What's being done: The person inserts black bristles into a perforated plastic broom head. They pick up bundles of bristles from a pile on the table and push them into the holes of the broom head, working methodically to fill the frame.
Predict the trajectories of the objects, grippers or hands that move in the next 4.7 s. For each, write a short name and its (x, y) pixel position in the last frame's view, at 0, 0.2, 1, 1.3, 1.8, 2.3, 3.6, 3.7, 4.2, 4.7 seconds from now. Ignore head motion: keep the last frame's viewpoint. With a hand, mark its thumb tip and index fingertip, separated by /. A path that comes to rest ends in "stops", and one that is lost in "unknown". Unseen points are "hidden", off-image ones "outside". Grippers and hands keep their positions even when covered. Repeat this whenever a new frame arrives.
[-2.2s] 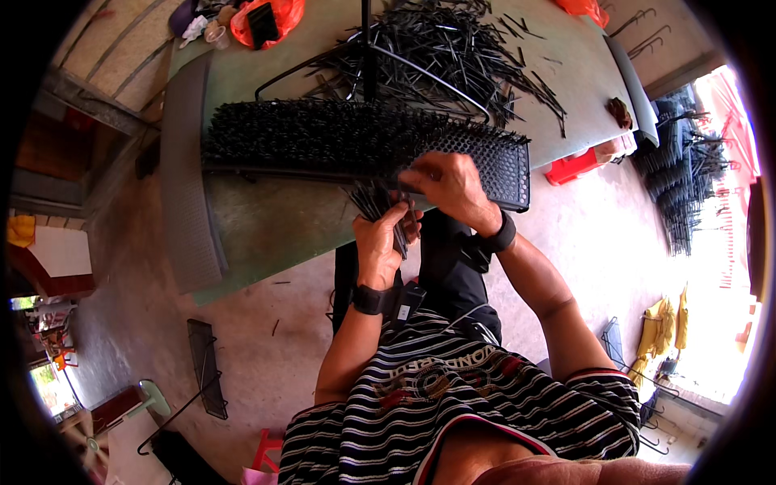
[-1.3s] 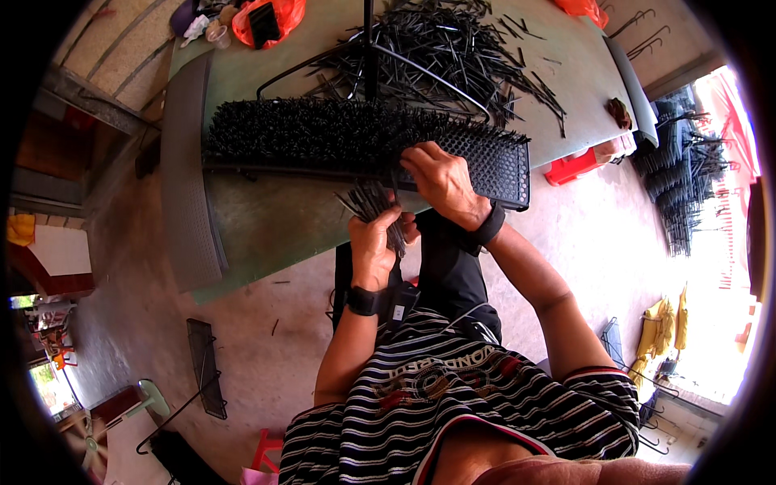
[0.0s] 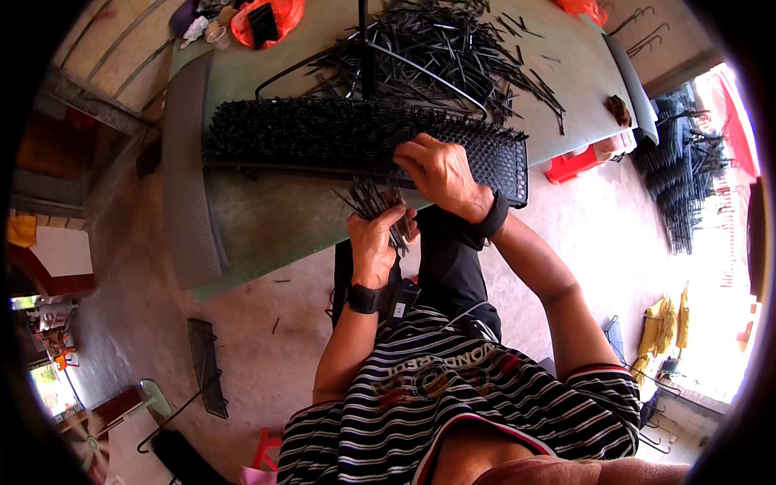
bundle of black bristles: (380, 209) (385, 209) (410, 199) (405, 200) (405, 201) (428, 202) (422, 195) (423, 196) (408, 194) (412, 192)
single black bristle: hidden hidden hidden hidden hidden hidden hidden hidden (456, 178) (479, 118)
left hand: (405, 204)/(399, 197) (413, 202)/(408, 197) (434, 204)/(427, 189) (426, 202)/(424, 193) (432, 204)/(428, 195) (450, 209)/(454, 201) (441, 192)/(441, 188) (443, 196)/(442, 192) (434, 194)/(427, 184) (434, 192)/(430, 183)
right hand: (403, 163)/(402, 154) (408, 162)/(419, 162) (468, 129)/(472, 119) (456, 125)/(460, 116) (445, 146)/(448, 141) (449, 177)/(444, 180) (451, 242)/(450, 216) (455, 233)/(457, 203) (466, 151)/(462, 153) (481, 116)/(487, 104)

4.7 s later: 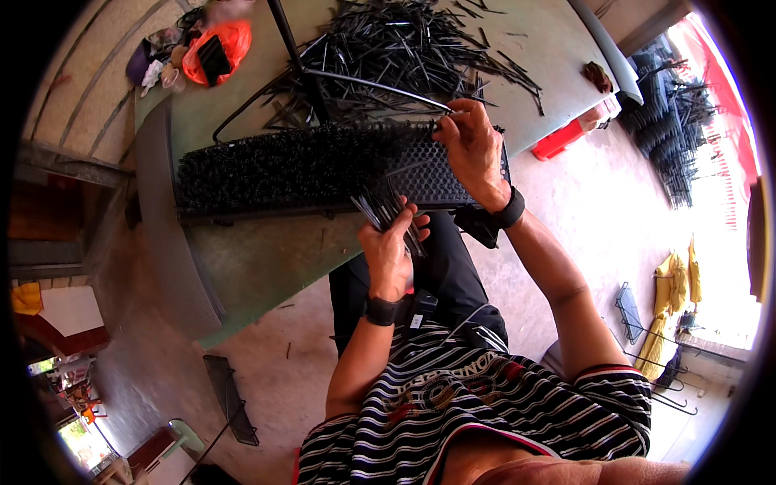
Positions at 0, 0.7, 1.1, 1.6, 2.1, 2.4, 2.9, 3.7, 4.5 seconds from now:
bundle of black bristles: (387, 213) (384, 234) (357, 247) (361, 234) (357, 234) (371, 231) (360, 235) (367, 230) (362, 228)
left hand: (410, 209)/(405, 200) (408, 232)/(402, 222) (382, 241)/(379, 238) (382, 230)/(378, 224) (382, 228)/(375, 221) (396, 229)/(387, 216) (384, 231)/(377, 221) (391, 230)/(387, 218) (382, 224)/(379, 213)
right hand: (446, 120)/(451, 105) (421, 136)/(423, 133) (408, 183)/(404, 173) (418, 139)/(423, 125) (402, 151)/(403, 144) (404, 174)/(403, 171) (407, 151)/(404, 139) (419, 141)/(428, 129) (414, 254)/(390, 245)

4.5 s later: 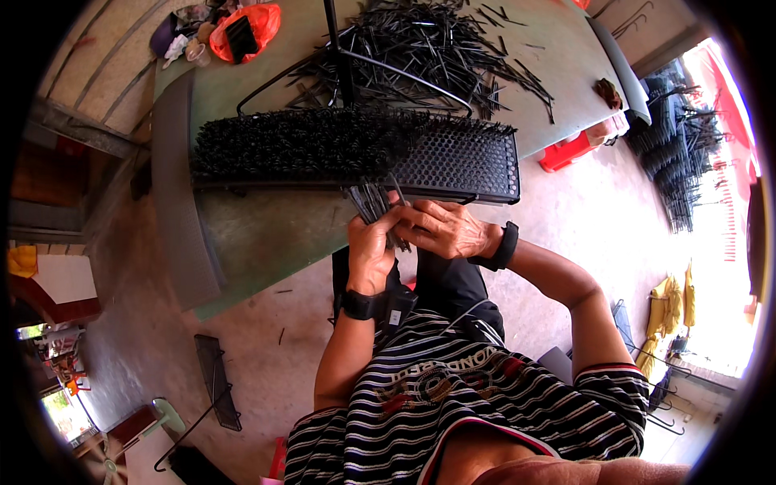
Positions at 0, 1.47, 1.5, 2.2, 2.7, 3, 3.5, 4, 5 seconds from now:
single black bristle: hidden hidden hidden (402, 198) (400, 163) hidden hidden hidden hidden
left hand: (396, 205)/(394, 195) (393, 205)/(388, 206) (392, 205)/(387, 207) (395, 206)/(391, 197) (388, 208)/(387, 203) (383, 207)/(382, 200) (395, 212)/(397, 203) (393, 214)/(394, 211) (384, 208)/(383, 204)
right hand: (424, 237)/(403, 224) (419, 144)/(426, 134) (418, 145)/(424, 135) (422, 237)/(407, 226) (424, 150)/(423, 144) (415, 168)/(405, 151) (427, 218)/(416, 206) (425, 159)/(424, 152) (407, 175)/(401, 161)

